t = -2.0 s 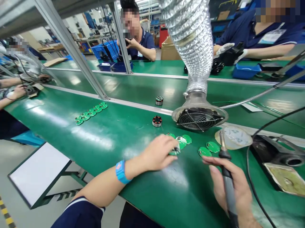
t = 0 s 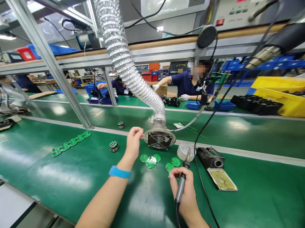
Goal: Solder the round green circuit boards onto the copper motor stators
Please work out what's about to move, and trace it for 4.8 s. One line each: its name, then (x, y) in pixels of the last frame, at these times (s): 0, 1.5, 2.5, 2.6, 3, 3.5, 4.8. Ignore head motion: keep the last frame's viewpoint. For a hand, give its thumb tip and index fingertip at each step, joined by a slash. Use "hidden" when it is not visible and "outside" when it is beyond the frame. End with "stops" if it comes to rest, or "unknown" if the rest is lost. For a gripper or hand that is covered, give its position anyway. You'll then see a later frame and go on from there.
soldering iron: (183, 179) (176, 171) (175, 173) (175, 174) (176, 170) (169, 173) (159, 180)
round green circuit board: (170, 167) (170, 167) (170, 167) (170, 167) (170, 167) (168, 166) (155, 178)
right hand: (171, 175)/(173, 172) (169, 169)/(169, 164) (169, 170)/(170, 164) (169, 170)/(170, 164) (167, 169)/(170, 164) (167, 173)/(164, 165) (156, 185)/(149, 170)

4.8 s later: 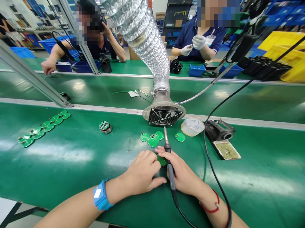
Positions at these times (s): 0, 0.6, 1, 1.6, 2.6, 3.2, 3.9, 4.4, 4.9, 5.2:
soldering iron: (170, 165) (173, 164) (179, 167) (178, 166) (214, 180) (211, 180) (212, 181) (172, 165) (176, 166) (173, 167)
left hand: (162, 176)/(157, 168) (159, 164)/(158, 169) (162, 161)/(163, 164) (158, 156)/(159, 160) (158, 154)/(159, 159) (158, 154)/(159, 159) (158, 154)/(159, 159) (157, 156)/(158, 157) (150, 156)/(151, 160) (156, 158)/(157, 162)
right hand: (165, 168)/(157, 155) (168, 167)/(161, 151) (169, 163)/(166, 155) (171, 160)/(165, 155) (185, 164)/(180, 167) (185, 166)/(179, 167) (187, 166)/(182, 161) (162, 163)/(160, 150) (164, 162)/(161, 149) (162, 163)/(158, 151)

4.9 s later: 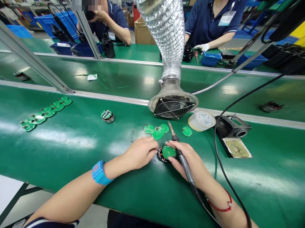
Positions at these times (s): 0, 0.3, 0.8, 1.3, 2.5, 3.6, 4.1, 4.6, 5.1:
soldering iron: (183, 161) (179, 161) (181, 164) (212, 175) (192, 206) (176, 168) (182, 174) (190, 175) (216, 211)
left hand: (154, 148)/(155, 153) (161, 151)/(162, 156) (161, 154)/(163, 158) (162, 153)/(162, 158) (162, 152)/(161, 160) (156, 155)/(157, 160) (161, 157)/(162, 161) (162, 156)/(162, 163) (163, 155)/(162, 162)
right hand: (170, 156)/(167, 142) (167, 157)/(163, 144) (171, 156)/(167, 147) (191, 156)/(187, 141) (179, 189)/(177, 185) (167, 158)/(164, 143) (172, 161)/(169, 151) (179, 163)/(173, 154) (198, 197)/(193, 185)

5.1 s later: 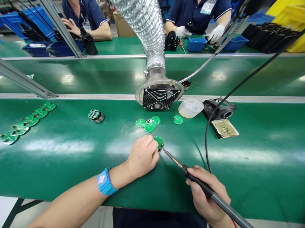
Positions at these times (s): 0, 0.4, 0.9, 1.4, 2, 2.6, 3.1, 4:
soldering iron: (206, 189) (202, 186) (199, 186) (216, 146) (181, 144) (173, 152) (174, 151) (168, 150)
left hand: (155, 145)/(155, 153) (155, 145)/(155, 153) (155, 145)/(154, 153) (154, 145)/(155, 153) (151, 141)/(154, 144) (156, 151)/(157, 138) (154, 154)/(158, 135) (149, 151)/(156, 134)
right hand: (189, 179)/(184, 169) (182, 173)/(178, 165) (181, 174)/(177, 165) (199, 135)/(196, 122) (168, 139)/(163, 132) (159, 152)/(156, 135) (168, 149)/(155, 140) (162, 150)/(152, 137)

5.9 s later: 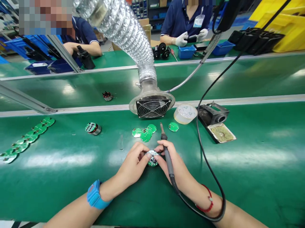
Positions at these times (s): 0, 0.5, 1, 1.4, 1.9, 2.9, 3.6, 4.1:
soldering iron: (168, 160) (166, 158) (185, 153) (188, 153) (210, 139) (175, 143) (172, 156) (166, 162)
copper motor stator: (152, 160) (150, 161) (118, 129) (93, 128) (89, 128) stops
round green circuit board: (152, 158) (150, 158) (118, 127) hidden hidden (87, 125) stops
copper motor stator: (108, 96) (108, 96) (108, 96) (108, 96) (85, 93) (155, 159) stops
round green circuit board: (173, 127) (173, 127) (173, 127) (173, 127) (173, 127) hidden (161, 148) (157, 157)
left hand: (150, 152)/(150, 156) (150, 152)/(151, 149) (124, 131)/(123, 122) (96, 123)/(88, 114) (98, 96)/(94, 94) (143, 159)/(150, 152) (141, 154)/(146, 143) (148, 159)/(146, 158)
right hand: (155, 155)/(156, 144) (157, 153)/(155, 144) (171, 144)/(171, 136) (175, 148)/(174, 138) (196, 133)/(191, 125) (170, 142)/(167, 136) (164, 156)/(156, 143) (163, 160)/(147, 149)

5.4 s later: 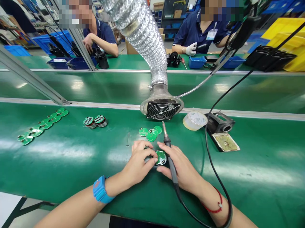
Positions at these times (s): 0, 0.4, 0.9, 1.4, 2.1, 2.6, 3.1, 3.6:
soldering iron: (171, 161) (173, 159) (183, 161) (214, 169) (210, 168) (210, 167) (214, 170) (168, 165)
left hand: (154, 157)/(157, 159) (156, 157)/(158, 160) (154, 153)/(156, 157) (154, 154)/(157, 158) (154, 153)/(156, 158) (154, 153)/(156, 158) (154, 153)/(156, 157) (152, 152)/(153, 147)
right hand: (157, 165)/(156, 146) (164, 156)/(159, 148) (171, 151)/(166, 141) (188, 161)/(180, 160) (185, 159)/(178, 162) (184, 159)/(179, 162) (183, 156)/(178, 149) (159, 160)/(155, 149)

